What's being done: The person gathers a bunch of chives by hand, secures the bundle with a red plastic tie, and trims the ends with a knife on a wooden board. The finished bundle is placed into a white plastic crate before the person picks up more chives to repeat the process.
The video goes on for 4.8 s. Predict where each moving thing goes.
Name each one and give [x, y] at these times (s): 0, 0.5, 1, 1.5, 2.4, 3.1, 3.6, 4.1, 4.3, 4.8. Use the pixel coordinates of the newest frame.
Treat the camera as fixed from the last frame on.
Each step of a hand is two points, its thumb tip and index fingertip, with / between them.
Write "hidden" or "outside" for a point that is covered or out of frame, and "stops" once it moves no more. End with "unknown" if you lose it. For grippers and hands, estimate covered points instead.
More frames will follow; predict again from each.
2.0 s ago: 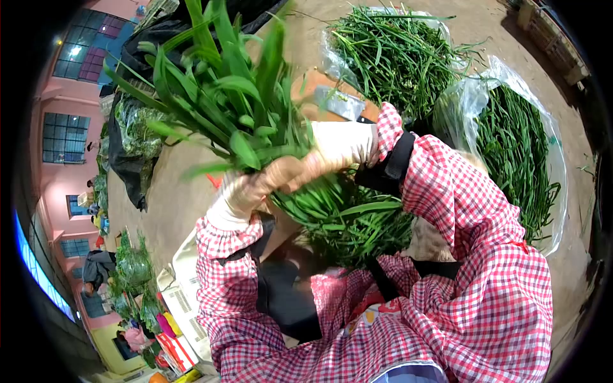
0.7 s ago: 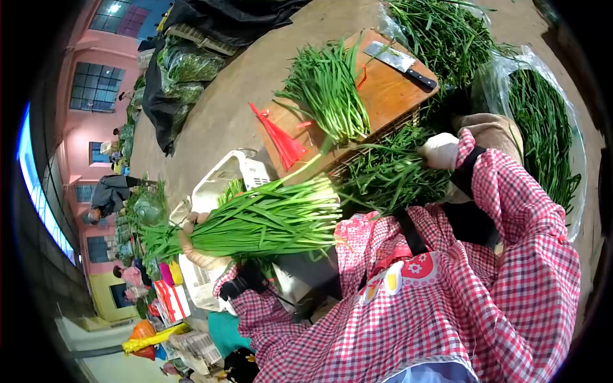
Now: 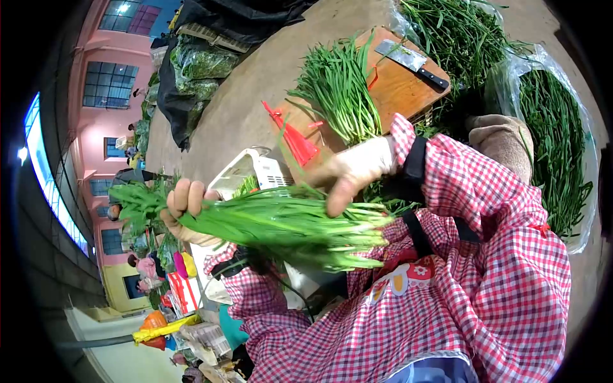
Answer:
bunch of green chives: [263, 222] [282, 200] [265, 184] [269, 185] [269, 169] [263, 161] [267, 148] [276, 135] [262, 149] [273, 159]
left hand: [164, 212]/[177, 213] [214, 189]/[224, 188] [203, 204]/[215, 194] [210, 214]/[214, 203] [203, 201]/[211, 188] [183, 201]/[193, 182] [169, 198]/[174, 180] [176, 184]/[188, 166] [182, 191]/[192, 175] [206, 196]/[214, 178]
right hand: [333, 215]/[301, 191] [397, 198]/[398, 200] [407, 190]/[392, 152] [337, 209]/[345, 227] [350, 146]/[337, 157] [322, 202]/[315, 191] [383, 191]/[377, 167] [339, 133]/[327, 126] [397, 187]/[393, 174] [335, 148]/[331, 154]

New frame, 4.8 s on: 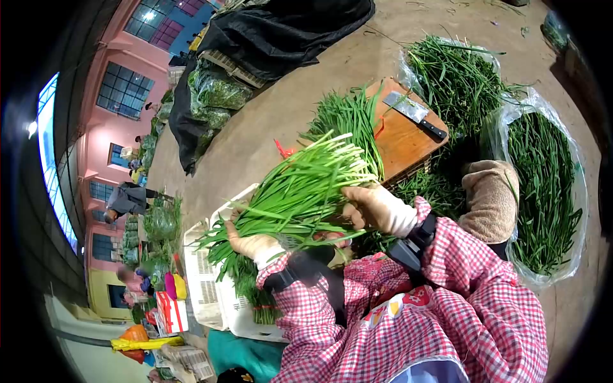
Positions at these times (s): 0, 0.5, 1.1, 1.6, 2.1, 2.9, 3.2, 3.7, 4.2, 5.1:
bunch of green chives: [289, 196] [283, 199] [279, 207] [280, 208] [275, 211] [284, 216] [273, 221] [274, 218] stops
left hand: [225, 220]/[234, 206] [236, 218]/[228, 220] [220, 217]/[228, 205] [217, 217]/[228, 211] [210, 223]/[218, 222] [225, 215]/[236, 212] [209, 219]/[220, 215] [213, 213]/[220, 214] [214, 210]/[223, 212] [209, 224]/[212, 221]
right hand: [347, 191]/[343, 196] [411, 245]/[402, 226] [328, 224]/[324, 229] [421, 237]/[425, 224] [350, 202]/[357, 191] [349, 205]/[354, 206] [421, 216]/[416, 205] [337, 224]/[338, 210] [394, 255]/[394, 255] [405, 255]/[410, 243]

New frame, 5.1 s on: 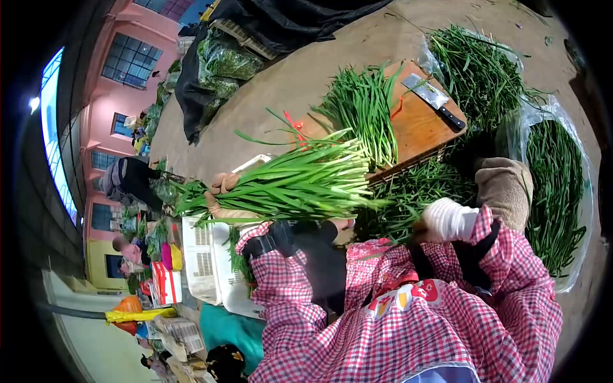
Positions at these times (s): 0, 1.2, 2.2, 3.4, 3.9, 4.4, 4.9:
bunch of green chives: [284, 189] [298, 189] [285, 198] [289, 205] [290, 208] [278, 210] [282, 217]
left hand: [209, 195]/[213, 191] [227, 188]/[234, 187] [217, 199]/[224, 204] [218, 205]/[224, 211] [213, 201]/[223, 208] [203, 213]/[210, 216] [205, 217]/[210, 218]
right hand: [416, 244]/[421, 232] [419, 244]/[419, 234] [374, 201]/[374, 209] [378, 197]/[379, 220] [414, 214]/[416, 223] [375, 164]/[369, 145] [386, 174]/[391, 170]

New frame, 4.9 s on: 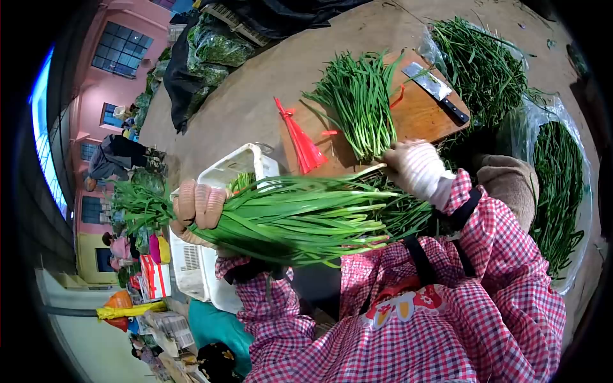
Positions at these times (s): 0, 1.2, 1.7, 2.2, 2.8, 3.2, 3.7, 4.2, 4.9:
bunch of green chives: [268, 220] [295, 171] [274, 184] [278, 175] [293, 168] [293, 164] [284, 166] [284, 178] [286, 184]
left hand: [177, 222]/[184, 222] [214, 182]/[226, 170] [198, 196]/[208, 182] [193, 188]/[203, 172] [204, 180]/[209, 165] [191, 170]/[204, 160] [191, 172]/[205, 161] [196, 174]/[207, 161] [186, 176]/[196, 171]
right hand: [387, 170]/[393, 164] [364, 181]/[350, 160] [429, 210]/[420, 188] [363, 168]/[355, 162] [404, 196]/[402, 187] [418, 174]/[414, 154] [375, 166]/[371, 158] [400, 208]/[392, 201] [377, 192]/[372, 181]

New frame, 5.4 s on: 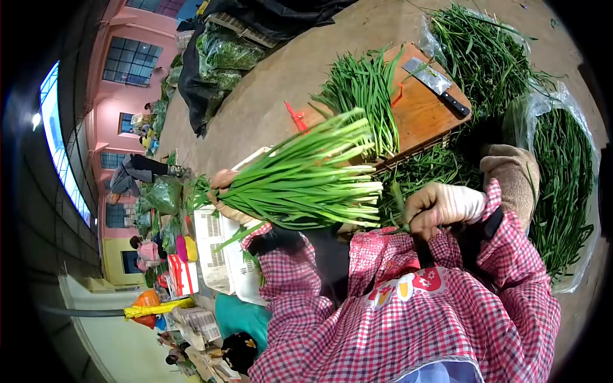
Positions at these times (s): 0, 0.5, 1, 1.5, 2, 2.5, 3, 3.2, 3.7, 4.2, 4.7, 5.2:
bunch of green chives: [292, 184] [300, 180] [297, 179] [301, 178] [306, 172] [283, 136] [270, 109] [283, 118] [285, 145] [267, 165] [256, 171] [268, 168]
left hand: [211, 193]/[211, 192] [218, 193]/[218, 187] [225, 198]/[226, 185] [224, 191]/[231, 170] [220, 185]/[229, 159] [221, 105]/[238, 100] [221, 82]/[232, 83] [238, 88]/[245, 92] [239, 120]/[249, 116] [214, 151]/[221, 151] stops
right hand: [413, 227]/[413, 229] [370, 209]/[355, 195] [387, 195]/[377, 192] [374, 187]/[362, 169] [365, 182]/[350, 176] [384, 170]/[375, 157] [401, 185]/[398, 183] [362, 197]/[371, 177] [364, 216]/[363, 210] [420, 227]/[418, 214] [328, 196]/[333, 186] [425, 216]/[426, 203]

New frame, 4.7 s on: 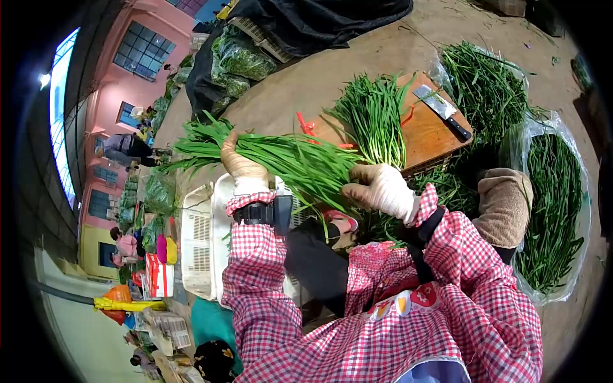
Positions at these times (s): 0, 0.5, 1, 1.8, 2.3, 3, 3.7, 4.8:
bunch of green chives: [273, 161] [285, 161] [280, 156] [389, 119] [440, 149] [388, 113] [362, 109] [373, 115]
left hand: [232, 130]/[241, 132] [233, 133]/[239, 135] [235, 129]/[242, 132] [392, 62]/[396, 71] [352, 48]/[356, 50] [393, 156]/[370, 142] [368, 137]/[356, 136] [376, 138]/[386, 125]
right hand: [348, 190]/[352, 182] [430, 224]/[431, 213] [375, 182]/[382, 178] [397, 151]/[378, 116] [463, 132]/[439, 117] [380, 85]/[375, 90] [359, 105]/[373, 99] [409, 74]/[405, 76]

